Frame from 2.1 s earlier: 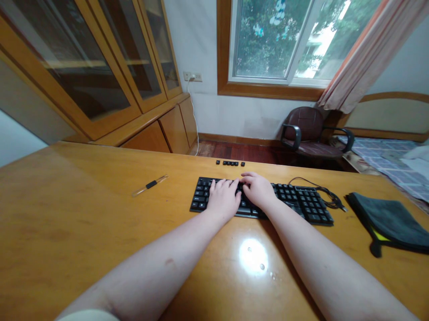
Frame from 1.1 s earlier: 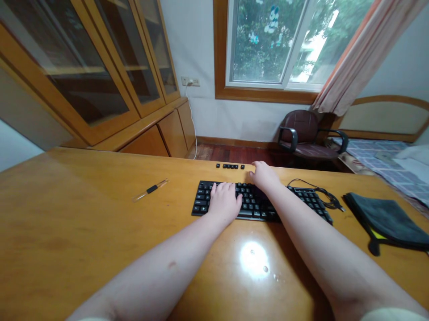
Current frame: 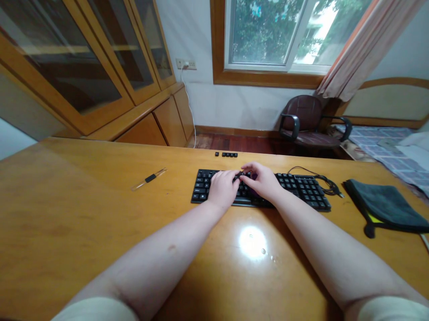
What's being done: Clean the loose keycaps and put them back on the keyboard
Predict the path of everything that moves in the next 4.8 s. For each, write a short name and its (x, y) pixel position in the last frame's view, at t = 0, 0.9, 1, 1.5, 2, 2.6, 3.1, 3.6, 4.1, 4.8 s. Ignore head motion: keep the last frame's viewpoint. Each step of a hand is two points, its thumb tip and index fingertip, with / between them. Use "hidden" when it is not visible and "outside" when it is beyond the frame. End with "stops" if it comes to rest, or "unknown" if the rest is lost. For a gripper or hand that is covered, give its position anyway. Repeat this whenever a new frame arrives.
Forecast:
purple cloth: (249, 174) (249, 176) (249, 173) (242, 176) (243, 179) (241, 181) (242, 180) (244, 176) (240, 181) (241, 180)
right hand: (242, 177)/(242, 169) (252, 163)/(248, 160) (251, 163)/(249, 157) (244, 174)/(241, 164) (245, 174)/(244, 173) (241, 179)/(236, 175) (242, 176)/(236, 172) (246, 170)/(239, 167) (239, 177)/(234, 173) (241, 174)/(234, 174)

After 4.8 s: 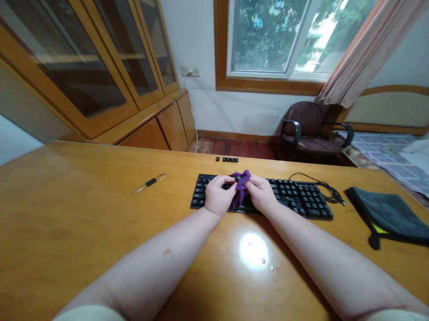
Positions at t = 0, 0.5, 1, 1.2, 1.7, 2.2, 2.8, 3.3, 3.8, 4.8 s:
purple cloth: (241, 186) (239, 186) (239, 187) (242, 186) (245, 184) (249, 182) (249, 178) (248, 179) (257, 179) (256, 178)
left hand: (237, 183)/(235, 183) (239, 184)/(239, 184) (239, 184)/(239, 185) (237, 183)/(238, 182) (236, 182)/(238, 178) (236, 180)/(238, 177) (237, 181)/(238, 171) (236, 179)/(238, 175) (233, 179)/(234, 175) (234, 177)/(234, 175)
right hand: (242, 181)/(235, 181) (240, 182)/(239, 182) (241, 182)/(240, 183) (245, 176)/(243, 184) (246, 178)/(244, 179) (252, 177)/(248, 176) (242, 180)/(241, 176) (243, 180)/(240, 176) (250, 177)/(246, 176) (250, 178)/(246, 176)

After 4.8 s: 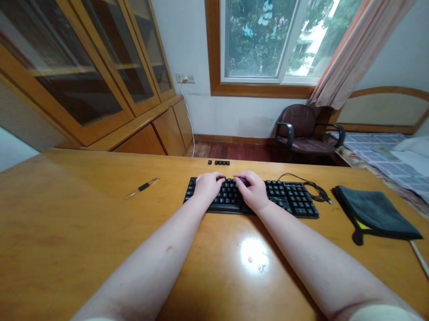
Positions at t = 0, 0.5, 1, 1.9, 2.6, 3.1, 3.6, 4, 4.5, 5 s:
black keycap: (228, 163) (228, 163) (228, 163) (228, 163) (228, 163) (228, 163) (228, 163) (228, 163) (234, 157) (220, 181)
purple cloth: (243, 180) (243, 180) (242, 180) (242, 181) hidden hidden hidden hidden hidden (228, 183)
left hand: (224, 179)/(225, 178) (223, 178)/(224, 177) (225, 180)/(225, 178) (224, 179)/(225, 178) (223, 183)/(226, 180) (213, 178)/(214, 176) (213, 172)/(210, 167) (228, 166)/(229, 158) (235, 161)/(237, 158) (220, 185)/(218, 176)
right hand: (237, 180)/(234, 179) (237, 179)/(234, 179) (236, 180)/(233, 179) (236, 180)/(233, 179) (230, 188)/(226, 182) (224, 190)/(226, 180) (227, 186)/(230, 183) (226, 187)/(229, 183) (232, 184)/(230, 182) (230, 182)/(228, 178)

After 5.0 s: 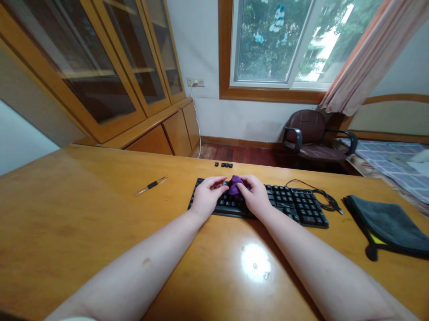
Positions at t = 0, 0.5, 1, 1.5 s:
purple cloth: (235, 185) (233, 198) (231, 201) (230, 201)
left hand: (228, 187)/(226, 178) (229, 189)/(227, 183) (229, 190)/(228, 188) (228, 191)/(227, 189)
right hand: (238, 184)/(235, 181) (232, 190)/(228, 183) stops

